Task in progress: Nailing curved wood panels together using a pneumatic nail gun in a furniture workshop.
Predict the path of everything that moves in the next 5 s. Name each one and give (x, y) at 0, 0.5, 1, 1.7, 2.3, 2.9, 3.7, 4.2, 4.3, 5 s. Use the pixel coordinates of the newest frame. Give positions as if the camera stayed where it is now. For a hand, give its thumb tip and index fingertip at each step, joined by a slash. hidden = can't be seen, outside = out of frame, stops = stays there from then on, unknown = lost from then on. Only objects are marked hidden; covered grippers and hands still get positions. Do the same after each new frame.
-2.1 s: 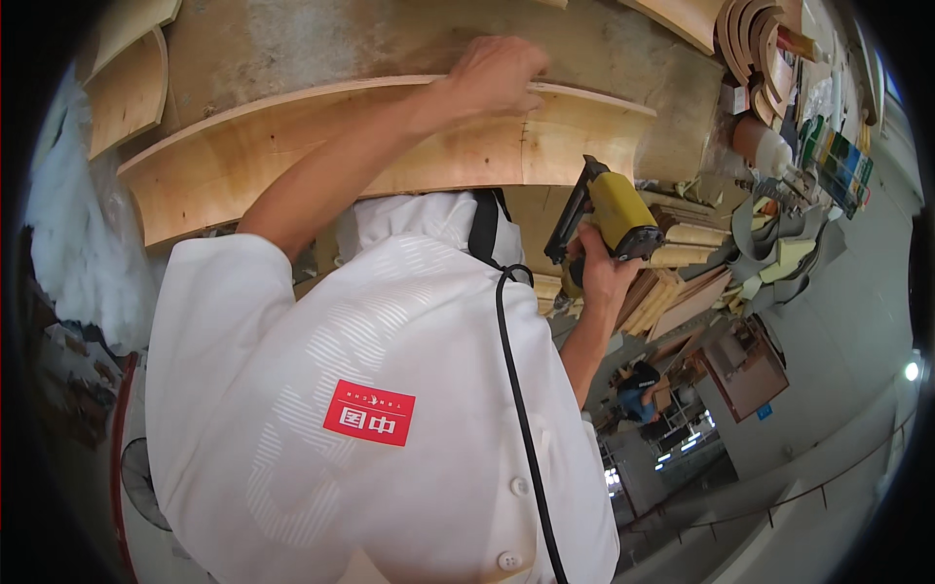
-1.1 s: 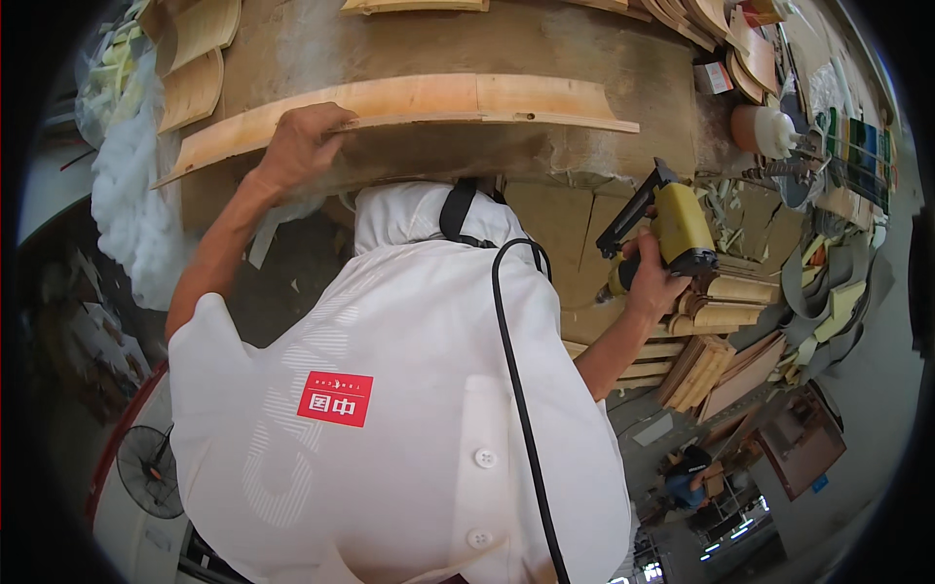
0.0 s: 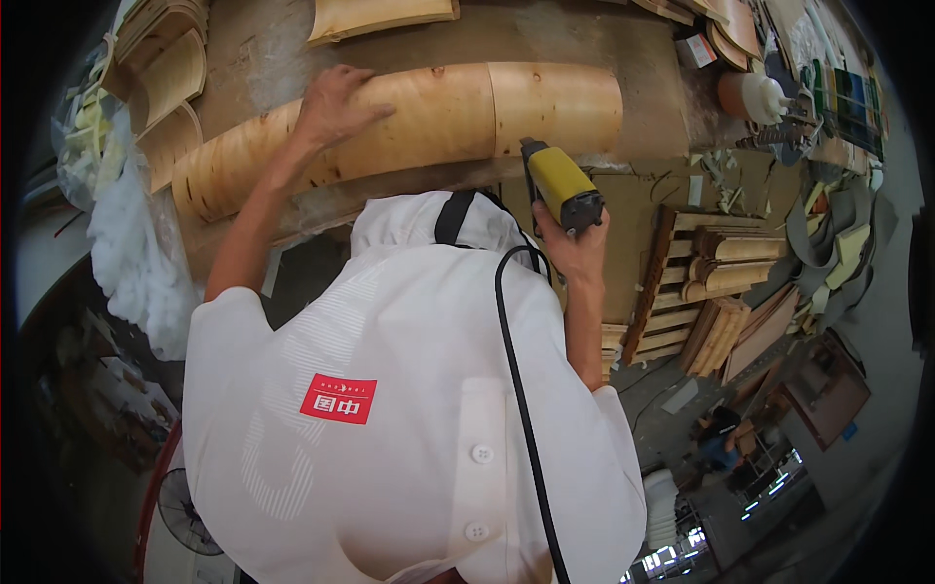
yellow pneumatic nail gun: (560, 185) (565, 168) (576, 171) (558, 179) (557, 182) (553, 172) (562, 183) (549, 174) (550, 174) (556, 220)
long curved plywood panel with joined end section: (402, 120) (377, 131) (380, 134) (417, 148) (413, 150) (412, 154) (408, 153) (410, 155) (410, 154) (416, 148)
left hand: (387, 110)/(373, 72) (370, 113)/(333, 73) (352, 126)/(311, 119) (357, 154)/(325, 130) (483, 164)/(474, 113) (483, 164)/(475, 113) (485, 162)/(476, 111) (482, 162)/(475, 110) (482, 162)/(474, 109) (444, 183)/(465, 100)
right hand: (538, 204)/(551, 186) (534, 184)/(547, 176) (547, 183)/(561, 175) (536, 193)/(547, 182) (533, 197)/(546, 185) (530, 189)/(542, 174) (537, 203)/(549, 190) (529, 196)/(541, 172) (530, 194)/(542, 171) (537, 237)/(549, 221)

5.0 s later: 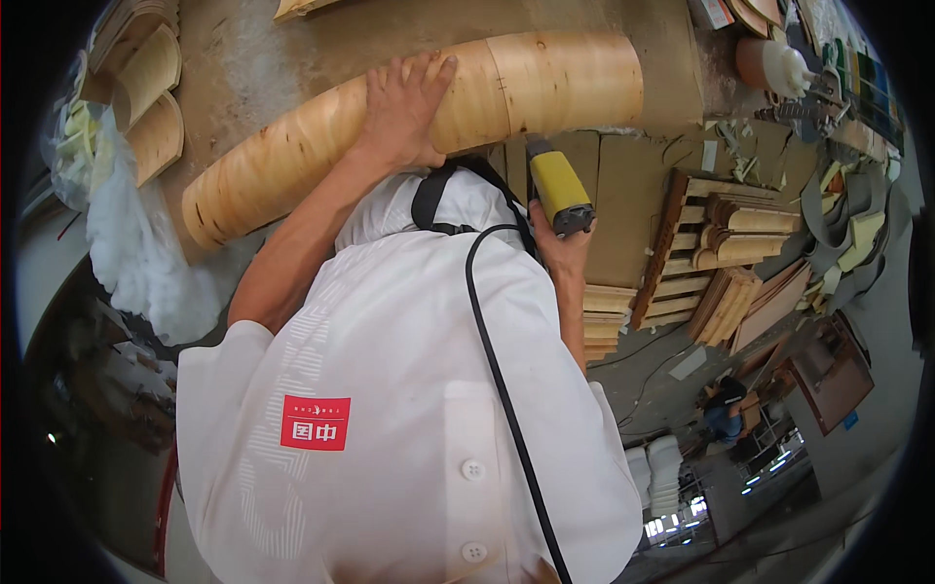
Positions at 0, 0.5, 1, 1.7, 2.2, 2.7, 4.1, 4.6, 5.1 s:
yellow pneumatic nail gun: (557, 187) (529, 179) (527, 178) (525, 169) (526, 174) (528, 171) (534, 180) (526, 174) (525, 177)
right hand: (536, 205)/(549, 188) (516, 196)/(529, 175) (511, 196)/(528, 174) (507, 185)/(523, 163) (509, 188)/(523, 167) (509, 186)/(523, 166) (516, 193)/(532, 173) (508, 191)/(522, 169) (507, 195)/(523, 171)

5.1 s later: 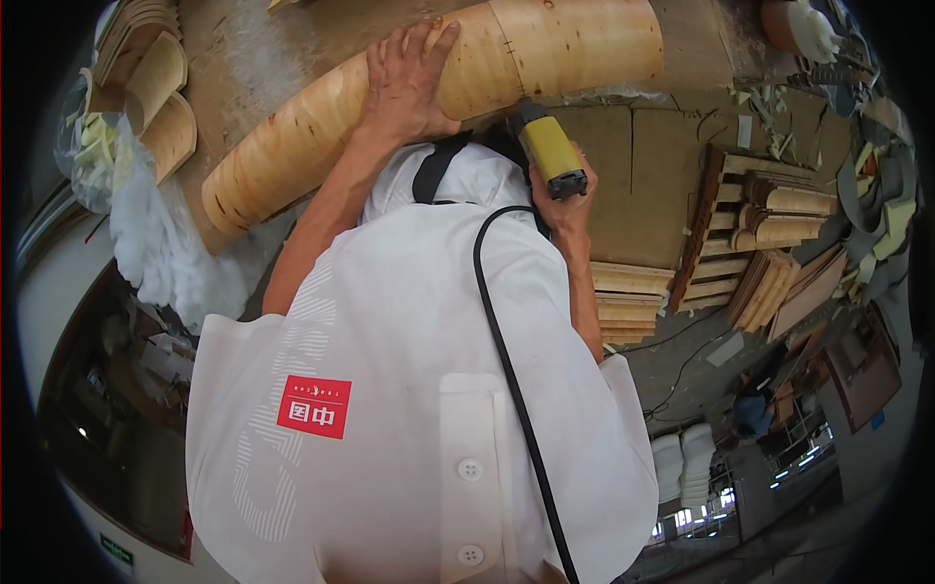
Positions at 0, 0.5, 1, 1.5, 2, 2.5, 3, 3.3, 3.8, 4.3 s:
yellow pneumatic nail gun: (551, 150) (590, 151) (575, 108) (575, 107) (580, 117) (574, 116) (572, 125) (571, 123) (573, 129) (570, 131)
left hand: (450, 114)/(458, 26) (454, 113)/(461, 26) (468, 117)/(463, 27) (472, 121)/(469, 28) (474, 119)/(469, 29) (469, 117)/(466, 26) stops
right hand: (532, 170)/(549, 144) (560, 163)/(575, 151) (549, 122)/(566, 110) (549, 123)/(564, 108) (553, 132)/(566, 120) (548, 134)/(564, 119) (544, 141)/(561, 126) stops

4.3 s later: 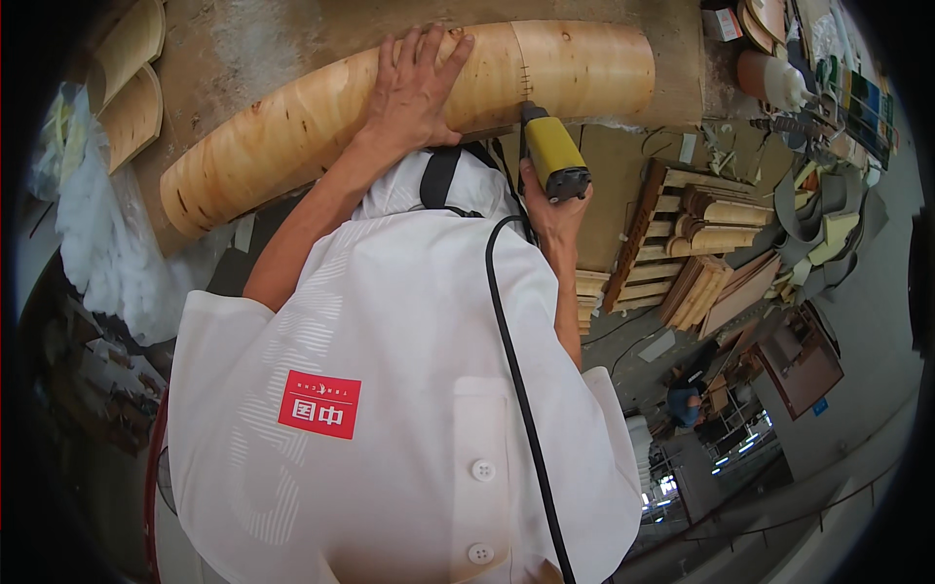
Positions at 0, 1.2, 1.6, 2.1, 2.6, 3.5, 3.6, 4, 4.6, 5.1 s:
yellow pneumatic nail gun: (552, 152) (544, 152) (551, 146) (623, 200) (643, 196) (618, 202) (617, 198) (597, 176) (569, 153) (554, 159)
long curved plywood panel with joined end section: (403, 96) (400, 94) (398, 93) (398, 77) (391, 65) outside outside outside (404, 66) (417, 93)
left hand: (451, 125)/(473, 38) (449, 126)/(470, 35) (445, 113)/(463, 32) (349, 123)/(379, 130) (331, 95)/(348, 90) outside outside outside (385, 50)/(380, 13) (369, 85)/(358, 59)
right hand: (526, 163)/(542, 152) (523, 167)/(537, 153) (530, 159)/(544, 148) (597, 196)/(606, 192) (619, 193)/(627, 190) (598, 199)/(605, 195) (595, 196)/(604, 192) (571, 185)/(586, 177) (545, 167)/(562, 156) (532, 171)/(548, 165)

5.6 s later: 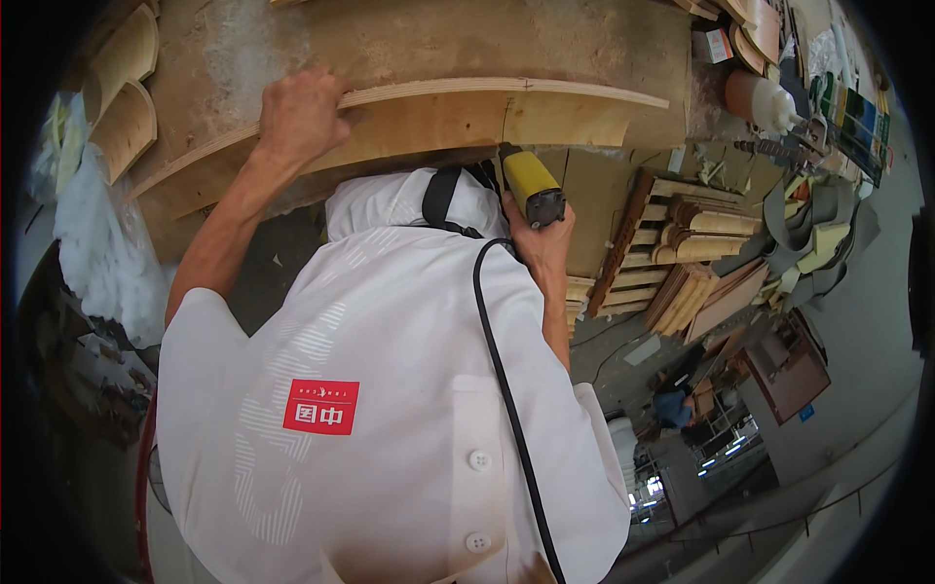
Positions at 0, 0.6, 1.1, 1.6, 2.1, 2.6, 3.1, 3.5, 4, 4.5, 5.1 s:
yellow pneumatic nail gun: (530, 184) (532, 175) (533, 172) (531, 168) (533, 165) (535, 152) (531, 146) (531, 152) (535, 157) (535, 152) (536, 161)
right hand: (509, 195)/(524, 184) (508, 186)/(524, 175) (509, 182)/(525, 168) (508, 184)/(521, 168) (507, 179)/(525, 164) (507, 161)/(526, 142) (504, 159)/(522, 140) (503, 164)/(523, 145) (507, 168)/(524, 158) (507, 164)/(524, 154) (507, 173)/(522, 166)

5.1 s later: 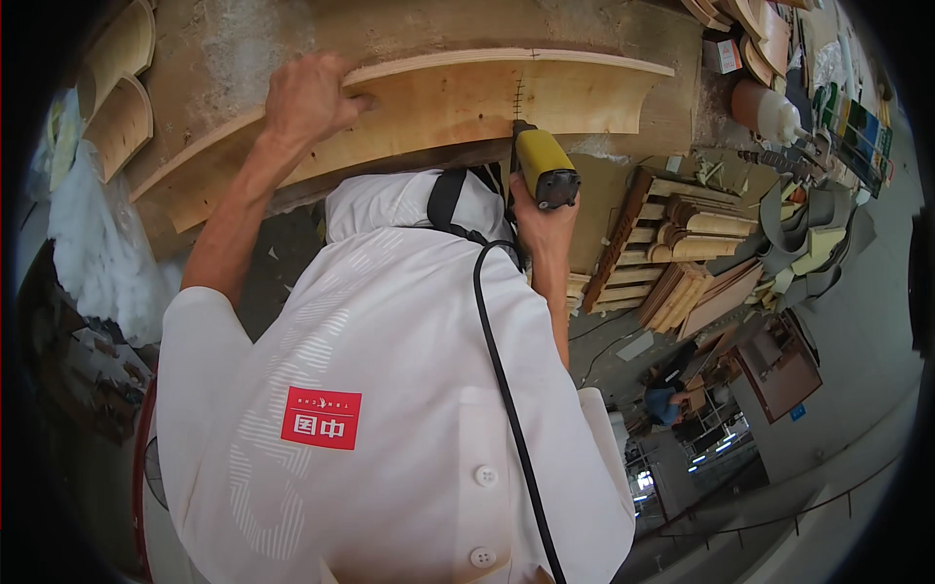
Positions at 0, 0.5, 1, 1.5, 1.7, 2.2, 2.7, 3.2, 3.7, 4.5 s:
yellow pneumatic nail gun: (544, 164) (557, 173) (545, 164) (575, 174) (593, 185) (651, 166) (722, 195) (709, 197) (648, 251) (453, 226)
long curved plywood panel with joined end section: (406, 105) (405, 106) (406, 106) (400, 94) (394, 95) (393, 78) (399, 86) (269, 93) outside (425, 61)
left hand: (368, 103)/(355, 69) (368, 103)/(356, 71) (367, 103)/(358, 67) (364, 94)/(357, 55) (376, 76)/(361, 49) (425, 104)/(440, 103) (412, 119)/(395, 107) (313, 152)/(291, 125) (267, 98)/(266, 82) (329, 56)/(318, 36)
right hand: (514, 176)/(529, 168) (523, 183)/(537, 176) (518, 177)/(533, 168) (542, 179)/(560, 172) (563, 187)/(577, 180) (621, 171)/(631, 162) (697, 183)/(704, 179) (687, 188)/(693, 183) (623, 236)/(630, 233) (431, 236)/(447, 216)

